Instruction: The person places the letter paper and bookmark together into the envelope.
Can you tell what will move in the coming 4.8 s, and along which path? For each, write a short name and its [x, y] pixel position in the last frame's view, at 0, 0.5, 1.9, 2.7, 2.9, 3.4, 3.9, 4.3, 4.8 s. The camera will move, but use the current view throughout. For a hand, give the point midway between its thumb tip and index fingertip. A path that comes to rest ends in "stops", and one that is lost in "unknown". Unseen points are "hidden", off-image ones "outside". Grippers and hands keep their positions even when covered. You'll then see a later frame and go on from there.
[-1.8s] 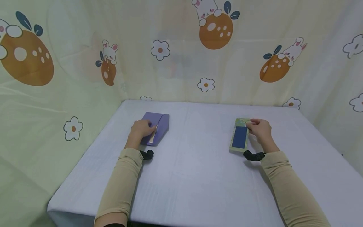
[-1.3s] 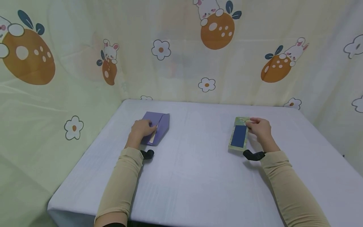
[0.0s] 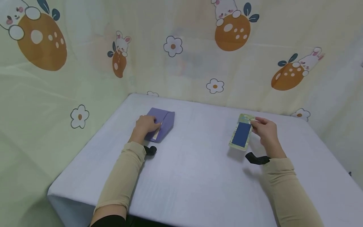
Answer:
green and blue packaged bookmark: [242, 132] [237, 130] [208, 124] [195, 127] [191, 127] [183, 128] [178, 127] [174, 129] [182, 119]
right hand: [257, 119] [253, 117] [227, 113] [212, 115] [208, 115] [200, 116] [195, 117] [191, 119] [200, 110]

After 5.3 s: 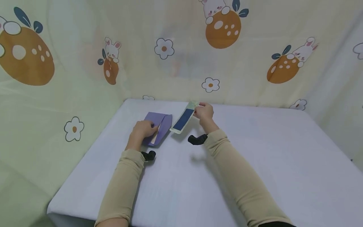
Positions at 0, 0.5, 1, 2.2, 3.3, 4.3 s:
green and blue packaged bookmark: [184, 118] [174, 125] [168, 132] [164, 131] [161, 133] [161, 132]
right hand: [202, 107] [194, 114] [189, 118] [182, 120] [169, 134] [171, 130]

